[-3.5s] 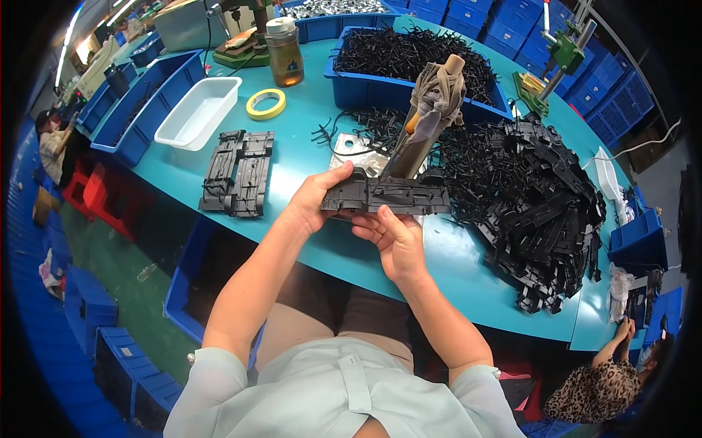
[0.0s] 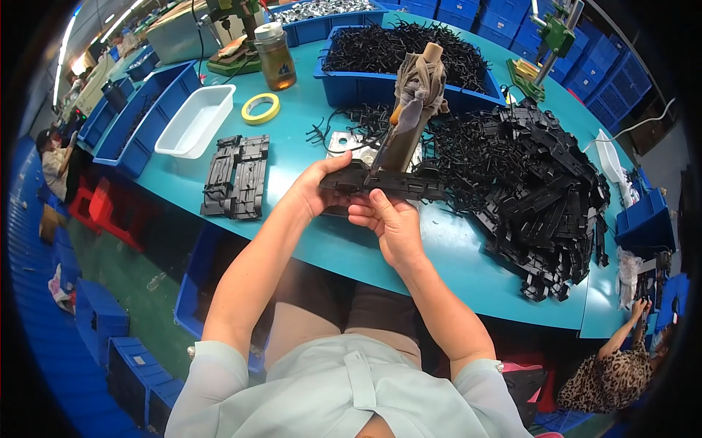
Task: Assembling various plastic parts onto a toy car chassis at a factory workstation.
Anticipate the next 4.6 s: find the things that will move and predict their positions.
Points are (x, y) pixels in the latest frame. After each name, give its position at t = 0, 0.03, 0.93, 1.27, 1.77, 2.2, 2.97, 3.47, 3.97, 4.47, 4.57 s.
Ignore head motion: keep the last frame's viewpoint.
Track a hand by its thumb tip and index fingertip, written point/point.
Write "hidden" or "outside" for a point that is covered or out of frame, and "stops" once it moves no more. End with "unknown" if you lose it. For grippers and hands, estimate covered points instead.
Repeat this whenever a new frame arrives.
black plastic toy car chassis: (383, 183) (383, 183) (382, 183) (383, 184) (386, 182) (386, 196) (387, 245) (331, 301) (343, 320) stops
left hand: (350, 151)/(363, 168) (350, 151)/(363, 168) (350, 152)/(362, 167) (351, 153)/(362, 168) (351, 154)/(365, 163) (359, 169)/(367, 183) (325, 241)/(339, 229) (306, 243)/(321, 244) (313, 277)/(327, 265) (314, 275)/(334, 273) (314, 277)/(334, 275)

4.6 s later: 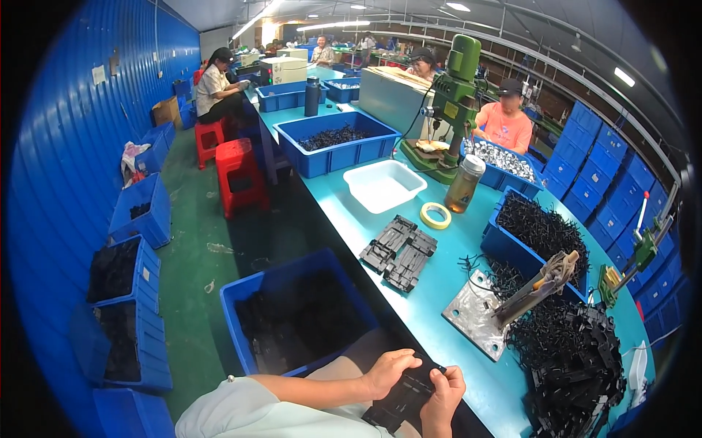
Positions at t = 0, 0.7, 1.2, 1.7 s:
black plastic toy car chassis: (405, 395) (402, 388) (415, 395) (432, 389)
left hand: (412, 357)/(421, 365) (409, 359)/(414, 362) (429, 367)/(436, 362) (439, 360)/(444, 352)
right hand: (433, 372)/(440, 379) (426, 368)/(434, 366) (417, 383)/(440, 362) (465, 376)/(453, 362)

